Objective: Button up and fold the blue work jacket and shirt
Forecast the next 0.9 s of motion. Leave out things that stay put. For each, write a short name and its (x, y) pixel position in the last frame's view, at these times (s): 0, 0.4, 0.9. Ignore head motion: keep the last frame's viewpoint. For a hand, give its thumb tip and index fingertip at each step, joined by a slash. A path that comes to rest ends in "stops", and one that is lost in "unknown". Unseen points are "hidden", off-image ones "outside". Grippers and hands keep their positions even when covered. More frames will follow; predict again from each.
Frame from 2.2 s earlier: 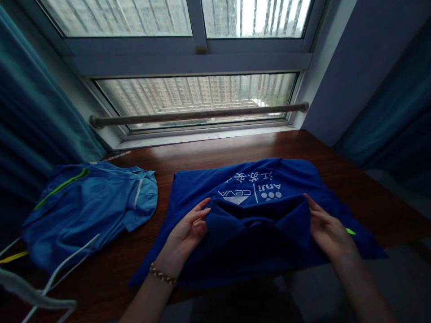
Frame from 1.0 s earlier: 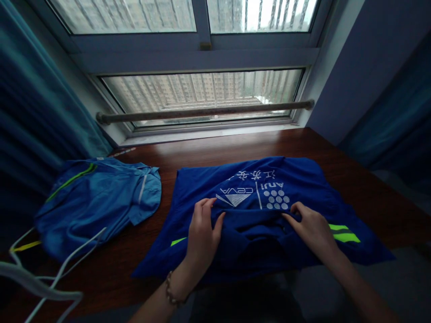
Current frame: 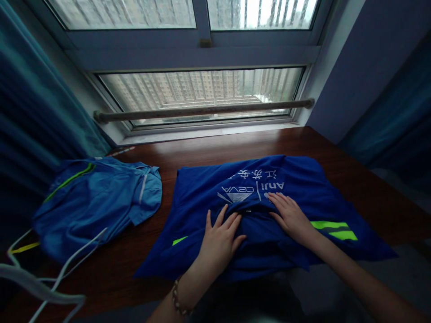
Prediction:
dark blue polo shirt with white logo: (256, 216) (257, 216) (265, 207)
left hand: (245, 235)/(246, 216) (205, 257)/(203, 223) (192, 200)/(205, 185)
right hand: (271, 212)/(265, 197) (320, 240)/(319, 214) (307, 269)/(281, 228)

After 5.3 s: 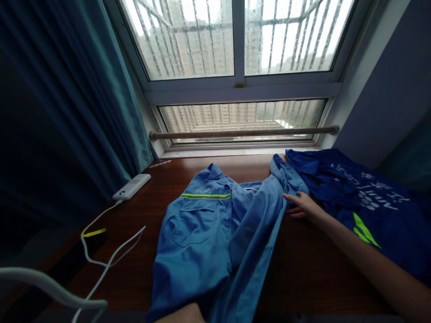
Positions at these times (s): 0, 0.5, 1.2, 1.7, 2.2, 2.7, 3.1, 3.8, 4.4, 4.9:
light blue button-up work jacket: (226, 240) (235, 238) (251, 246) (255, 230) (258, 228) (254, 232) (248, 233) (242, 229) (238, 221) (240, 224)
right hand: (283, 196)/(292, 191) (324, 190)/(317, 189) (290, 196)/(293, 193) (306, 160)/(313, 161) (308, 215)/(313, 207) (339, 204)/(338, 201) (319, 280)/(305, 278) (249, 174)/(255, 163) (251, 166)/(250, 163) (240, 185)/(243, 180)

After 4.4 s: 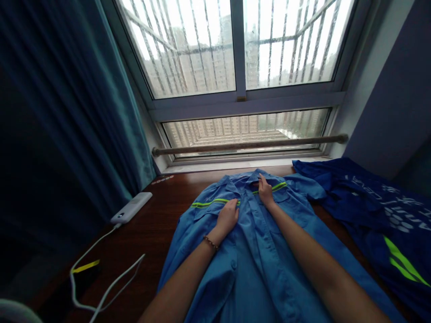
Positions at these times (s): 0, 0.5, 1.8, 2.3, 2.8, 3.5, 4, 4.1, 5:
right hand: (258, 182)/(257, 178) (247, 204)/(250, 198) (244, 214)/(242, 198) (251, 212)/(245, 194) (253, 204)/(246, 193) (253, 201)/(250, 189) (251, 201)/(244, 196) (250, 199)/(243, 196) (245, 199)/(243, 196)

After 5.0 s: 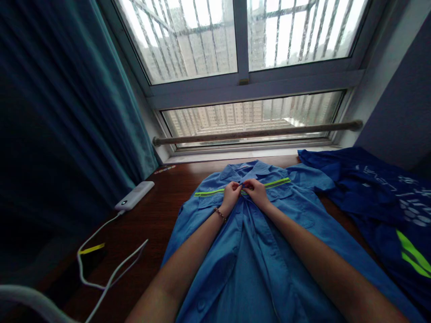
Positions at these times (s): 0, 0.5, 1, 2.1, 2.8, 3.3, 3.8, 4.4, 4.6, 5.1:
light blue button-up work jacket: (247, 240) (247, 241) (248, 242) (247, 243) (251, 246) (253, 248) (253, 246) stops
left hand: (243, 186)/(240, 186) (242, 188)/(236, 183) (243, 191)/(241, 185) (239, 209)/(238, 201) (242, 207)/(238, 206) (257, 208)/(254, 206) (251, 210)/(248, 205) (248, 205)/(245, 202) (251, 207)/(244, 201) (251, 210)/(243, 200)
right hand: (245, 188)/(243, 185) (244, 188)/(243, 185) (245, 185)/(247, 189) (246, 214)/(245, 208) (250, 196)/(251, 197) (255, 201)/(254, 205) (252, 205)/(254, 214) (252, 212)/(247, 208) (252, 207)/(251, 208) (250, 208)/(255, 208)

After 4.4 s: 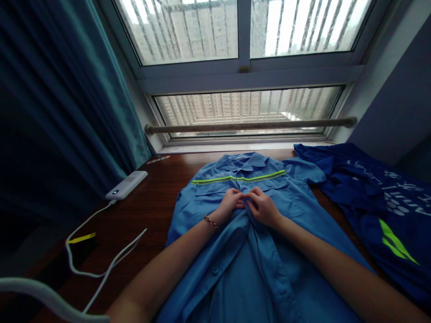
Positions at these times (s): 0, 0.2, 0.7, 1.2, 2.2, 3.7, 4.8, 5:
left hand: (245, 196)/(241, 193) (248, 197)/(240, 191) (248, 200)/(240, 190) (247, 201)/(243, 190) (242, 203)/(245, 199) (249, 210)/(246, 210) (250, 205)/(245, 204) (251, 208)/(245, 206)
right hand: (249, 202)/(244, 198) (249, 197)/(248, 198) (247, 199)/(251, 199) (248, 195)/(253, 201) (253, 204)/(248, 202) (253, 206)/(246, 207) (253, 204)/(249, 205) (251, 207)/(246, 208)

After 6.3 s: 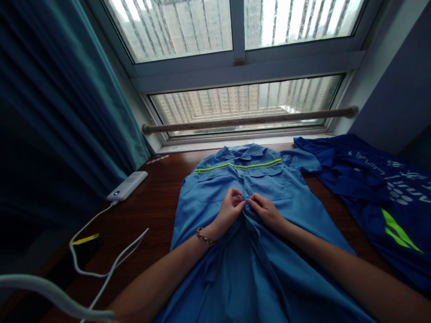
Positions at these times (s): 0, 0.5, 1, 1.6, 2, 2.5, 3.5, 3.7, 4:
light blue button-up work jacket: (249, 223) (248, 222) (247, 211) stops
left hand: (248, 202)/(241, 196) (247, 200)/(241, 193) (244, 180)/(243, 174) (231, 209)/(234, 204) (231, 206)/(227, 204) (243, 207)/(239, 205) (249, 211)/(245, 208) (250, 208)/(246, 208) (251, 207)/(245, 211)

